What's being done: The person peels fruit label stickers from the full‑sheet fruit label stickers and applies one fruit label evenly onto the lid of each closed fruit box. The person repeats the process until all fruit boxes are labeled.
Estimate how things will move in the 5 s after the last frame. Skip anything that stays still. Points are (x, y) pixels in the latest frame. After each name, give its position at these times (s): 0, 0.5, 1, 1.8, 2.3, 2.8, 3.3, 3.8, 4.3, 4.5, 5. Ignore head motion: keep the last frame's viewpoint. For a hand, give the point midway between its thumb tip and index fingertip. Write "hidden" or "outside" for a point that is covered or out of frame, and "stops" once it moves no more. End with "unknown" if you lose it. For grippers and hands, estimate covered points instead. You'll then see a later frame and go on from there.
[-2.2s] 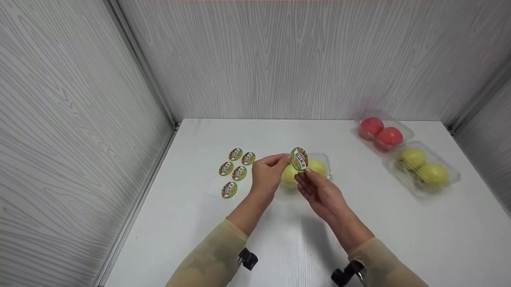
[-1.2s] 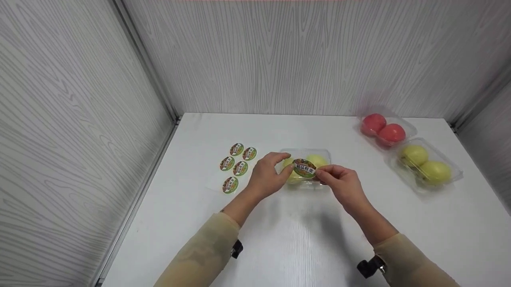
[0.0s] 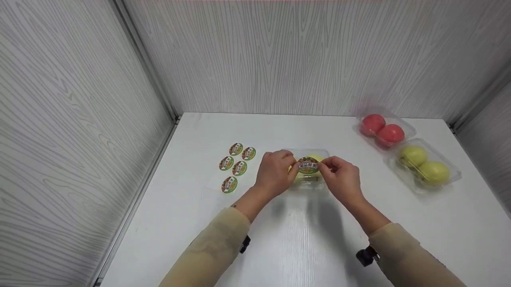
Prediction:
left hand: (294, 161) (293, 154) (293, 150) (294, 152) stops

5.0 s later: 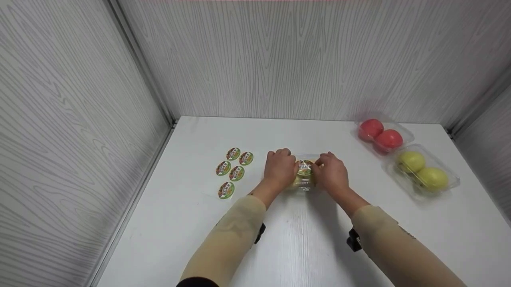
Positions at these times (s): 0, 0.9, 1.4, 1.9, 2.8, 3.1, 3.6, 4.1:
right hand: (311, 163) (312, 163) (312, 163) (312, 162) (310, 151) stops

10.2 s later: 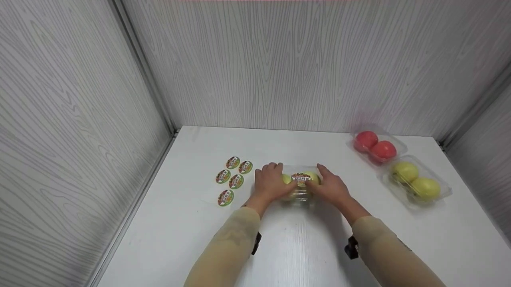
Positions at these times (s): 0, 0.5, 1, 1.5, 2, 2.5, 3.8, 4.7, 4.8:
left hand: (285, 168) (284, 168) (287, 168) (286, 177) (280, 190) (283, 199) (285, 202) (282, 196) unknown
right hand: (310, 168) (311, 168) (310, 166) (314, 175) (316, 189) (317, 198) unknown

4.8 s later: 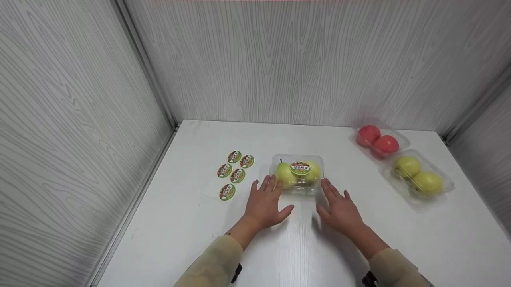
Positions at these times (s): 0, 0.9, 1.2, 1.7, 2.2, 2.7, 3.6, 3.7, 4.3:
oval fruit label sticker: (300, 168) (289, 149) (284, 143) (277, 135) (270, 133) (262, 132) stops
clear plastic box of green pears: (298, 174) (287, 155) (283, 149) (277, 141) (269, 138) (262, 138) stops
right hand: (317, 188) (305, 167) (299, 159) (291, 151) (283, 148) (276, 147) (277, 145) (276, 145) (288, 147)

